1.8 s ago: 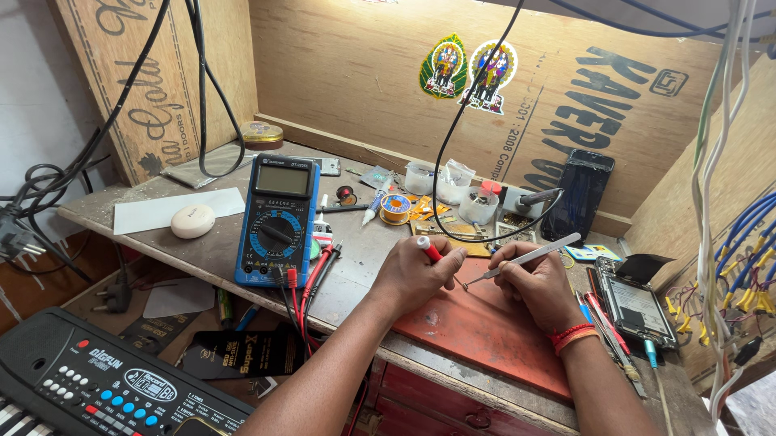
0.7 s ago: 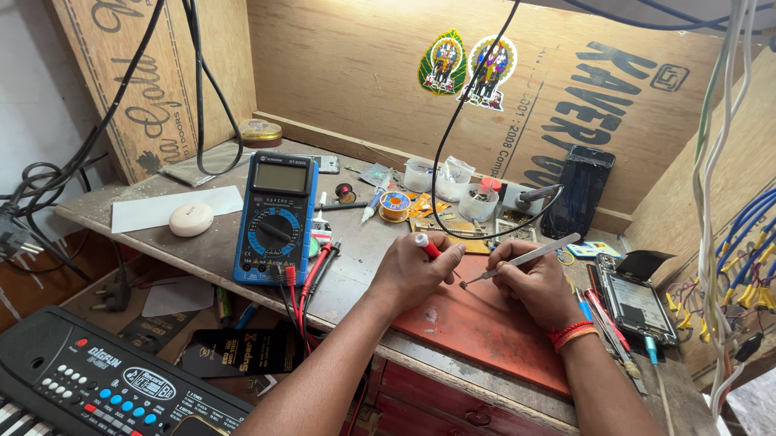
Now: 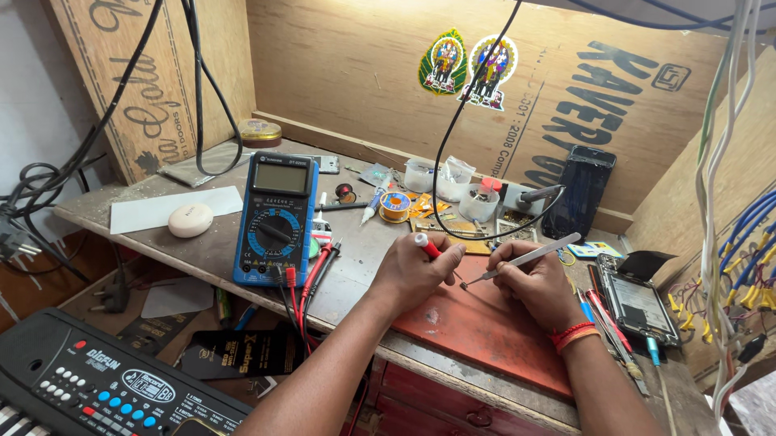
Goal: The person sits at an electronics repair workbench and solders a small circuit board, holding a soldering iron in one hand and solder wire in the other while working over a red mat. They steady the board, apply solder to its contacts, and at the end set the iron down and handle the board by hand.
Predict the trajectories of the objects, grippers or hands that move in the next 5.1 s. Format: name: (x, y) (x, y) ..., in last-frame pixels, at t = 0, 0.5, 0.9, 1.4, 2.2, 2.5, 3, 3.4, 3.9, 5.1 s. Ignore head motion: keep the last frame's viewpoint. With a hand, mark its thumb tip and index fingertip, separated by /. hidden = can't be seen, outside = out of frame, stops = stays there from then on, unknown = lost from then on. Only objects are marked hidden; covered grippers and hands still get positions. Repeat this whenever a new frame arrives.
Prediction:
metal tweezers: (523, 259) (522, 259) (521, 259) (524, 259) (515, 248) (505, 244) (510, 244) (513, 247) (516, 245) (520, 245)
right hand: (499, 267)/(494, 271) (497, 266)/(493, 271) (496, 266)/(493, 271) (499, 267)/(494, 272) (489, 258)/(487, 256) (488, 256)/(486, 252) (490, 252)/(491, 255) (491, 253)/(495, 255) (494, 252)/(499, 257) (504, 242)/(499, 252)

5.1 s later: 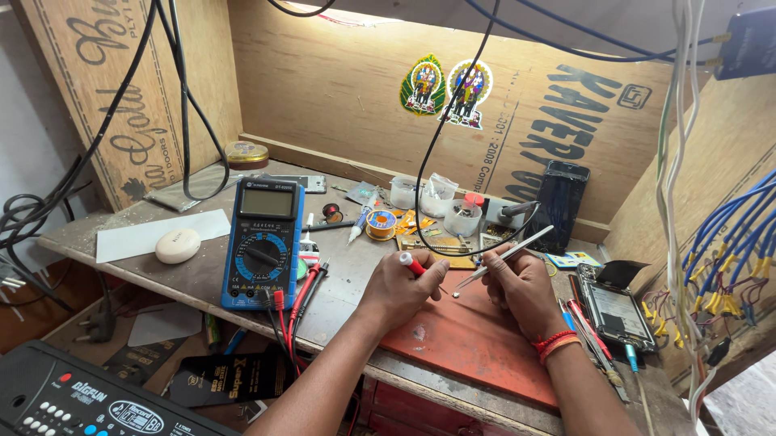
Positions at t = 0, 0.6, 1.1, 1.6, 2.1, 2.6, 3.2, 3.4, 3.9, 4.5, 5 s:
red precision screwdriver with white cap: (417, 269) (423, 272) (425, 271) (423, 271) (421, 270) (422, 269) (422, 270) (423, 269) (423, 269) (425, 269) (433, 278)
left hand: (446, 263)/(436, 284) (455, 272)/(443, 279) (458, 272)/(443, 283) (454, 270)/(439, 284) (453, 270)/(438, 285) (454, 270)/(439, 285) (454, 269)/(439, 285) (454, 270)/(439, 284) (454, 269)/(441, 283) (454, 268)/(441, 280) (456, 275)/(440, 276)

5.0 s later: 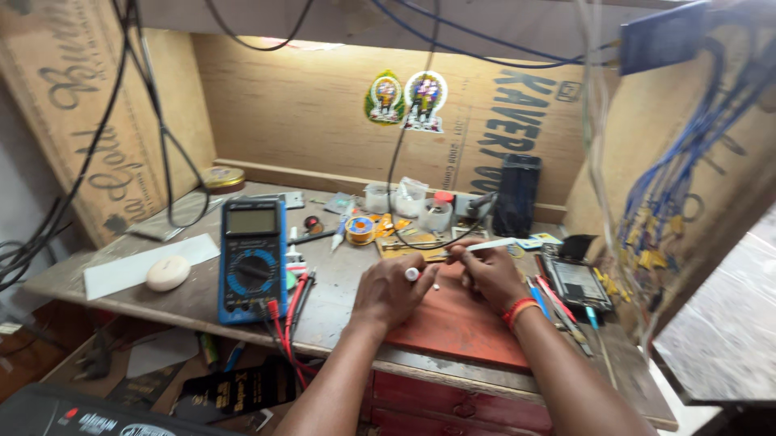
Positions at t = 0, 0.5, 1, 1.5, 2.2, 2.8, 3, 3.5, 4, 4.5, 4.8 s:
left hand: (436, 269)/(422, 272) (429, 275)/(415, 274) (424, 265)/(404, 274) (425, 262)/(419, 279) (426, 264)/(418, 279) (429, 264)/(420, 278) stops

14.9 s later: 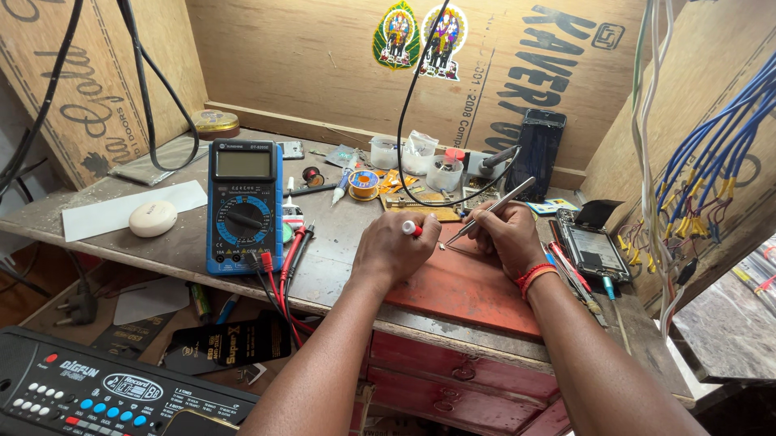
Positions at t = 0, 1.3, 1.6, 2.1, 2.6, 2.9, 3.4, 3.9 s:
red precision screwdriver with white cap: (417, 231) (412, 231) (407, 229) (401, 229) (406, 228) stops

